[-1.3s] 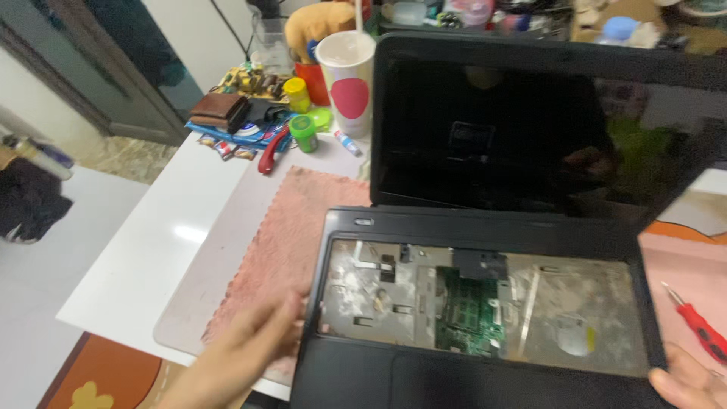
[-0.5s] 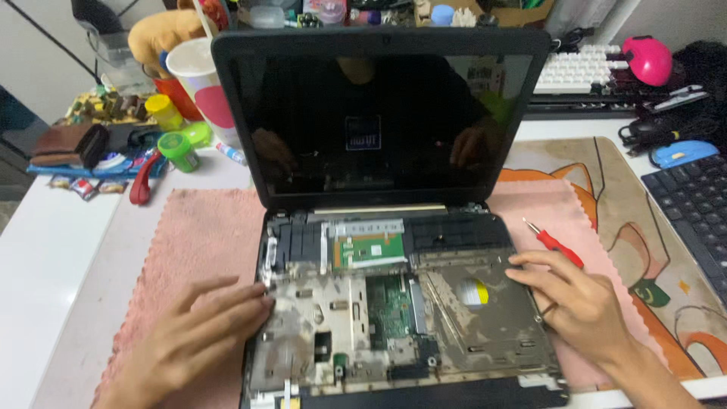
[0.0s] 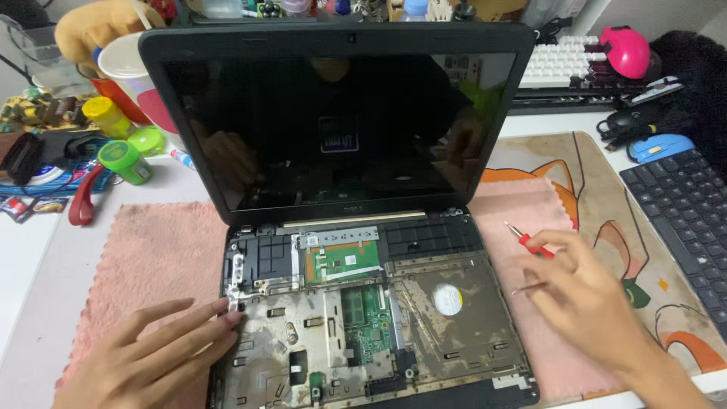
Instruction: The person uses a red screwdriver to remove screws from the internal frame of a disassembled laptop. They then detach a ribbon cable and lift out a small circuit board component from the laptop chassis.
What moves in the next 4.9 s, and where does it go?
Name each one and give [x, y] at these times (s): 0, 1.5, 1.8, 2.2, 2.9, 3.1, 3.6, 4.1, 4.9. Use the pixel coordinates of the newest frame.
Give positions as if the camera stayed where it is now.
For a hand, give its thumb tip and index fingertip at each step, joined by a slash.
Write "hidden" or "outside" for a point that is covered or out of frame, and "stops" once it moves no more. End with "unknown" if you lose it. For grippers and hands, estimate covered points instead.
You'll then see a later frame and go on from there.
red screwdriver: [534, 244] hidden [424, 360] outside outside outside outside outside outside
left hand: [207, 387]/[238, 332] outside/[168, 392] outside outside outside outside outside outside outside

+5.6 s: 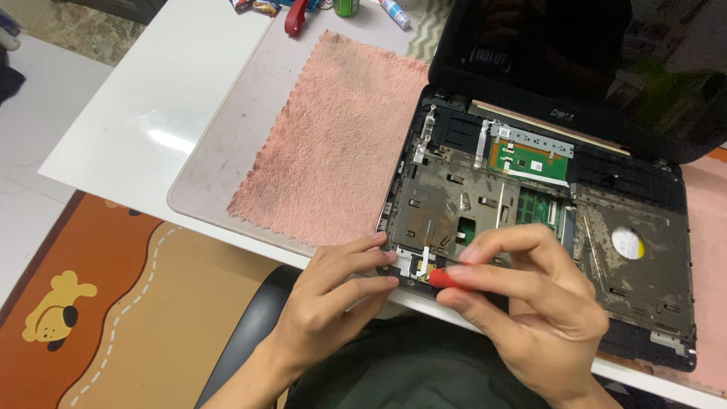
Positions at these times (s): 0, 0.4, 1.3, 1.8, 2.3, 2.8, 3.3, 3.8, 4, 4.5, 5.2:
red screwdriver: [444, 277] [447, 278] [449, 276] [454, 262] [518, 264] [548, 279] [532, 261] [446, 250] [443, 245] [458, 288] [475, 317]
left hand: [384, 287]/[393, 282] [401, 290]/[393, 284] [408, 296]/[398, 282] [423, 291]/[423, 268] [430, 280]/[428, 276] [426, 273]/[420, 272] [393, 229]/[399, 226] [356, 179]/[357, 158] [356, 178]/[362, 164] [390, 199]/[382, 179] [412, 223]/[393, 182]
right hand: [438, 295]/[456, 269] [439, 297]/[458, 266] [446, 289]/[463, 268] [468, 273]/[462, 235] [540, 278]/[554, 249] [569, 267]/[518, 250] [470, 282]/[461, 257] [411, 288]/[411, 273] [436, 272]/[411, 262] [447, 290]/[434, 288] [459, 328]/[449, 313]

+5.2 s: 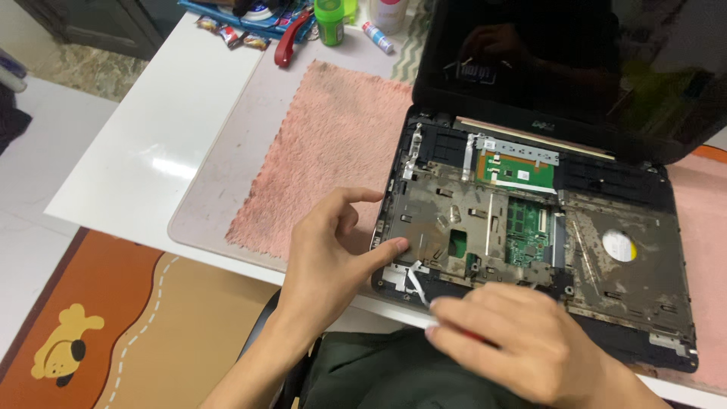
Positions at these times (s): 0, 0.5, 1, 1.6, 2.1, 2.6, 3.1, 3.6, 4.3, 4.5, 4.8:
red screwdriver: [468, 333] [499, 312] [527, 292] [520, 314] [556, 278] [599, 230] hidden hidden [533, 102] [540, 111] [600, 100]
small yellow circuit board with ribbon: [420, 290] [463, 254] [442, 268] [425, 249] [376, 149] stops
left hand: [403, 242]/[382, 204] [435, 277]/[438, 250] [423, 268]/[421, 264] [394, 240]/[401, 228] [356, 158]/[341, 174] [355, 125]/[360, 125] [368, 129]/[370, 125] [358, 123]/[357, 126] [459, 180]/[446, 173] [464, 174]/[456, 169] [469, 168]/[470, 163]
right hand: [453, 345]/[442, 330] [488, 272]/[478, 265] [472, 275]/[467, 270] [471, 316]/[471, 258] [507, 286]/[500, 226] [577, 243]/[582, 173] unknown

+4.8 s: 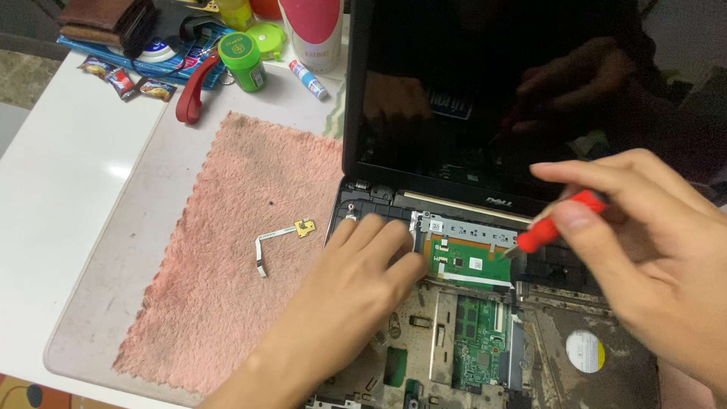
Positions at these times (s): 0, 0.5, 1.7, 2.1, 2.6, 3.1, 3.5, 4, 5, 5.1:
red screwdriver: [557, 223] [645, 281] [566, 297] [543, 287] [543, 289] [542, 291] [542, 293] [572, 287] [618, 319] [615, 327]
white ribbon cable with blue tip: [478, 279] [478, 279] [481, 284] [471, 280] [470, 281] [473, 283] [474, 286] [477, 281] [528, 288] [526, 293]
left hand: [405, 278]/[407, 272] [427, 257]/[421, 268] [438, 254]/[413, 256] [431, 282]/[421, 281] [430, 286]/[422, 283] [439, 305]/[432, 292] [443, 309]/[430, 299] [505, 294]/[502, 275] [524, 283]/[526, 289] [521, 293]/[524, 299]
right hand: [561, 206]/[535, 175] [642, 259]/[611, 224] [527, 293]/[513, 282] [509, 289]/[508, 301] [504, 289]/[512, 296] [506, 291]/[506, 285] [496, 287]/[499, 287] [503, 280]/[499, 253] [539, 294]/[548, 299] [537, 298]/[551, 308]

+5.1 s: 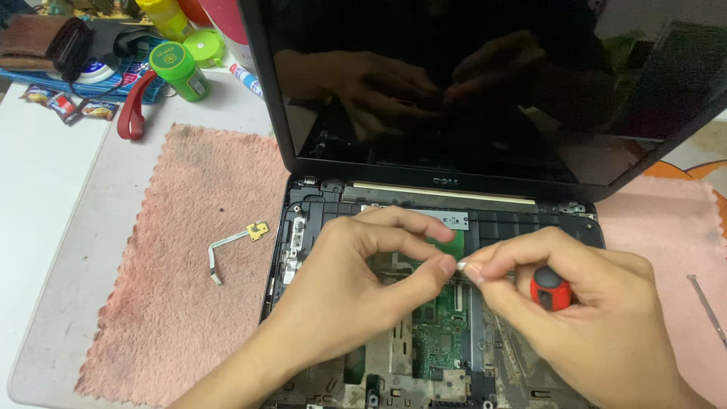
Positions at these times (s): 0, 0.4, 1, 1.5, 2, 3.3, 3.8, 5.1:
red screwdriver: [549, 290] [543, 295] [555, 295] [552, 303] [564, 290] [568, 285] [498, 272] [498, 242]
white ribbon cable with blue tip: [460, 266] [453, 277] [457, 279] [458, 279] [468, 272] [463, 275] [381, 273] [442, 236]
left hand: [452, 267]/[458, 273] [451, 293]/[453, 290] [451, 287]/[460, 289] [455, 289]/[458, 283] [464, 278]/[472, 263] [440, 269]/[443, 261] [373, 305]/[376, 297] [374, 315]/[369, 259]
right hand: [475, 270]/[488, 279] [463, 281]/[492, 294] [473, 280]/[513, 301] [470, 284]/[498, 300] [483, 277]/[518, 287] [493, 276]/[497, 253] [443, 269]/[427, 250] [441, 232]/[442, 233]

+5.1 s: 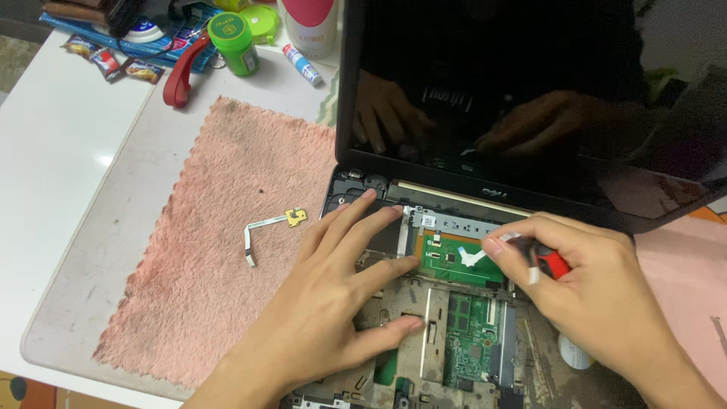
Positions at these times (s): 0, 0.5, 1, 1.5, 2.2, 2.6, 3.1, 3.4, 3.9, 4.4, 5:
red screwdriver: [551, 264] [559, 285] [404, 191] [415, 209] [428, 230] [486, 250] [465, 274] hidden hidden hidden hidden
white ribbon cable with blue tip: [488, 250] [496, 261] [360, 189] [252, 188] [264, 234] stops
left hand: [423, 322]/[419, 263] [438, 300]/[418, 275] [428, 295]/[420, 273] [440, 344]/[420, 280] [423, 328]/[398, 293] [426, 328]/[410, 292] [422, 325]/[411, 286] [422, 324]/[412, 287] [423, 325]/[413, 290] stops
right hand: [491, 246]/[489, 247] [495, 265]/[484, 268] [341, 208]/[341, 199] [262, 214]/[283, 205] [378, 244]/[395, 242] [424, 279]/[449, 273] [428, 277]/[423, 284] [430, 274]/[420, 281] [438, 273]/[419, 279] [464, 272]/[440, 279] [511, 265]/[474, 272]

